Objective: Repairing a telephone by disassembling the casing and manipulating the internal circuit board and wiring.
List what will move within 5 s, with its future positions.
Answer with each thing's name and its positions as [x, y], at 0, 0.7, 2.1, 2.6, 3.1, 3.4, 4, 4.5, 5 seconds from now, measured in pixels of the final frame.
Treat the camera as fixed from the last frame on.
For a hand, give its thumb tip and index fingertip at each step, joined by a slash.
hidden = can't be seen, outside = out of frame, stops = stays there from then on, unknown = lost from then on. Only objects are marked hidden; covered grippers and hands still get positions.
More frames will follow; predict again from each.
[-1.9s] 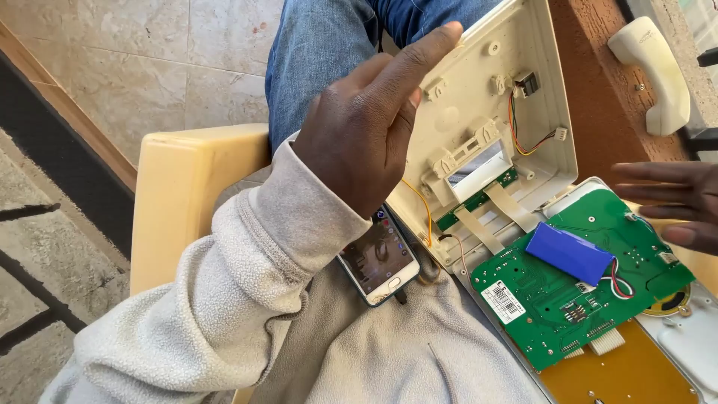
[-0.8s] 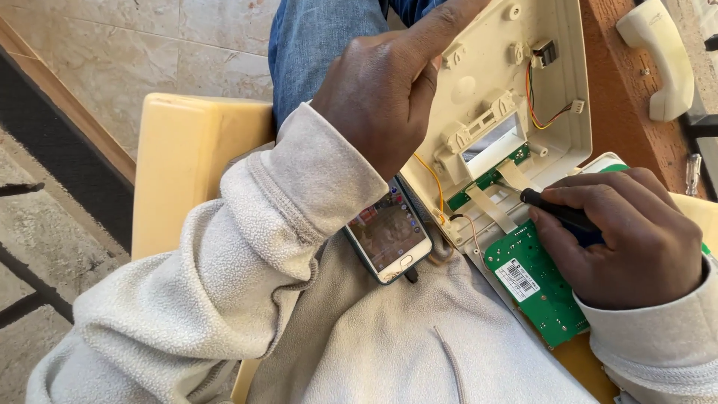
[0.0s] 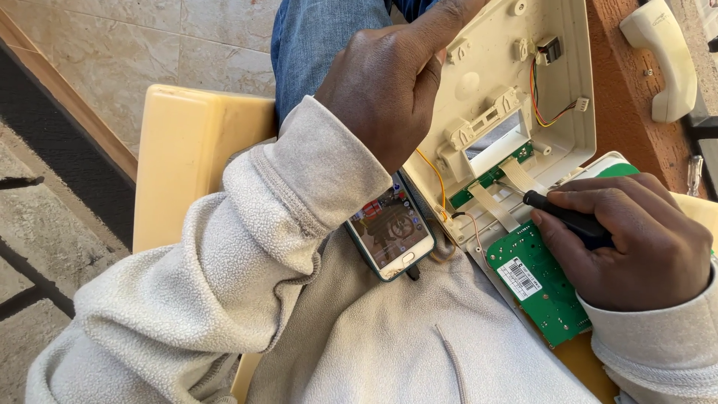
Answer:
black-handled screwdriver: [558, 212] [549, 216] [526, 207] [540, 220] [525, 209] [526, 203] [550, 219] [548, 216] [540, 211]
left hand: [435, 55]/outside [437, 56]/outside [470, 34]/[495, 11] [471, 37]/outside [473, 36]/outside [470, 35]/outside [467, 30]/outside [468, 34]/[496, 2] [472, 31]/[454, 47]
right hand: [530, 208]/[553, 201] [553, 231]/[570, 194] [546, 213]/[532, 208] [543, 241]/[552, 193] [534, 219]/[534, 198] [550, 200]/[537, 194] [545, 255]/[550, 214] [551, 219]/[563, 203] [546, 216]/[558, 202]

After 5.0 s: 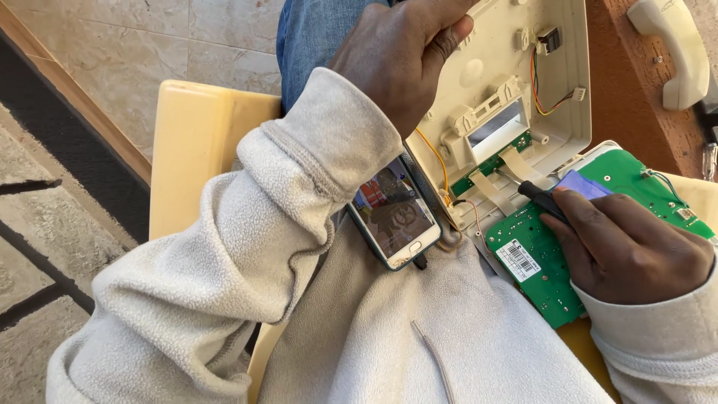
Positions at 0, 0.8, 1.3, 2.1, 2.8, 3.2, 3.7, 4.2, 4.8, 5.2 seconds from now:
black-handled screwdriver: [545, 201] [540, 199] [554, 197] [563, 200] [557, 197] [559, 205] [560, 200] [558, 205] [562, 199] [556, 202]
cream telephone casing: [497, 84] [495, 84] [510, 80] [514, 73] [514, 75] [513, 77] stops
left hand: [469, 22]/[453, 38] [467, 23]/[440, 48] [464, 19]/outside [455, 19]/outside [456, 21]/outside [457, 24]/outside [455, 23]/outside [456, 24]/outside [456, 24]/[469, 1] [456, 22]/[465, 15]
right hand: [551, 205]/[563, 191] [547, 220]/[545, 206] [563, 220]/[556, 217] [587, 218]/[587, 191] [573, 217]/[575, 202] [565, 225]/[581, 207] [567, 223]/[579, 217] [554, 234]/[605, 191] [575, 210]/[562, 213] [551, 220]/[588, 202]

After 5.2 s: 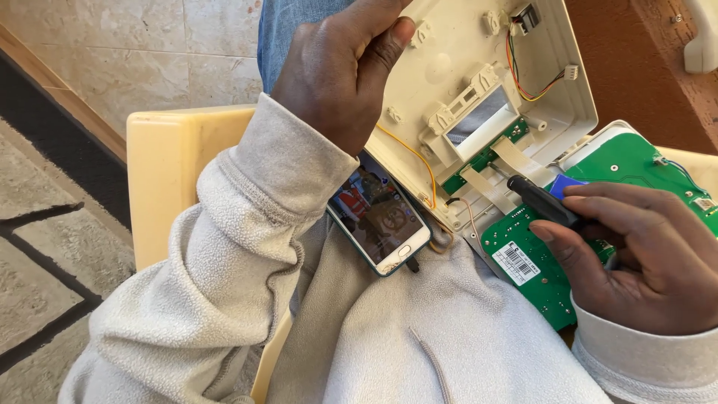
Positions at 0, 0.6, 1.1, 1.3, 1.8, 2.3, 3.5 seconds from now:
left hand: [407, 26]/[418, 16] [408, 26]/[418, 11] [408, 27]/[412, 26] [412, 32]/outside [424, 60]/outside [371, 79]/[406, 22] [366, 71]/[399, 42]
right hand: [536, 220]/[574, 199] [543, 224]/[555, 196] [549, 218]/[566, 211] [554, 215]/[557, 219] [563, 211]/[579, 203] [565, 219]/[575, 211] [550, 213]/[576, 209]

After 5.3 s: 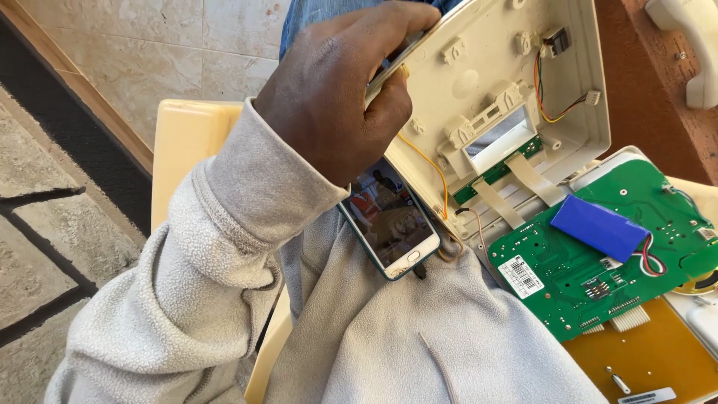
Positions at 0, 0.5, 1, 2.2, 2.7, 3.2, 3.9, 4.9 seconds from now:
black-handled screwdriver: hidden hidden [655, 364] [499, 322] hidden hidden [607, 172] [603, 174]
left hand: [396, 85]/[441, 30] [395, 86]/[440, 25] [403, 84]/[446, 27] [403, 83]/[444, 23] [392, 79]/[435, 25] [392, 88]/[436, 34] [392, 90]/[437, 33] [410, 71]/[438, 29]

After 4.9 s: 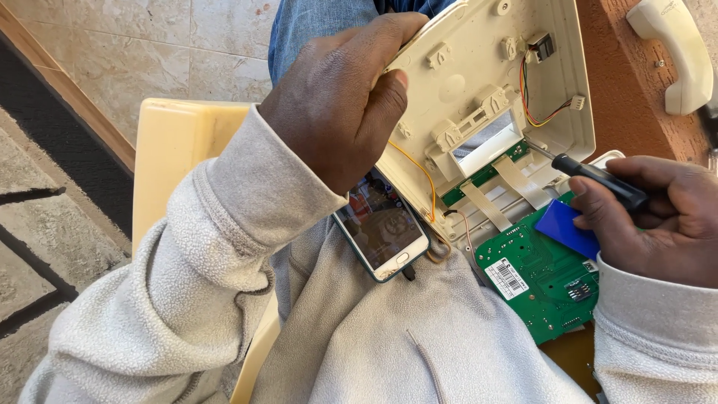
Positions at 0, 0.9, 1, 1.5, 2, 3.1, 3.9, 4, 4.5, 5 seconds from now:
black-handled screwdriver: [589, 176] [559, 167] [554, 163] [583, 172] [584, 167] [580, 169] [576, 175] [571, 170] [555, 164] [580, 157]
cream telephone casing: [480, 99] [479, 99] [478, 98] [474, 95] [466, 95] [467, 98] [465, 101] [465, 98] stops
left hand: [400, 71]/[428, 29] [451, 30]/[412, 68] [451, 28]/[404, 71] [447, 27]/[394, 74] [440, 32]/[397, 75] [437, 35]/[396, 75] [448, 46]/[409, 67] [442, 42]/[400, 72] [441, 35]/[380, 76] [440, 37]/[387, 84]
right hand: [576, 177]/[607, 159] [551, 163]/[559, 160] [558, 158]/[555, 156] [544, 167]/[583, 148] [569, 172]/[579, 143] [584, 170]/[604, 162] [557, 176]/[578, 167] [555, 172]/[579, 169] [544, 170]/[569, 165] [574, 159]/[583, 138]

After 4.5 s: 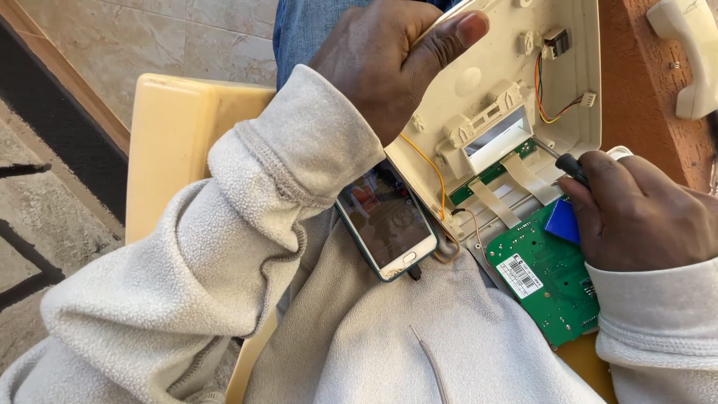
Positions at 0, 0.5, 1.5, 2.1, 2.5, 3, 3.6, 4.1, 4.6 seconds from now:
black-handled screwdriver: [572, 167] [602, 162] [591, 159] [587, 168] [591, 174] [582, 161] [588, 162] [608, 170] [600, 168]
right hand: [561, 172]/[587, 168] [597, 164]/[606, 142] [592, 163]/[600, 137] [572, 165]/[587, 157] [572, 174]/[591, 155] [576, 158]/[578, 168] [582, 148]/[591, 160] [597, 164]/[621, 150] [585, 159]/[629, 147]

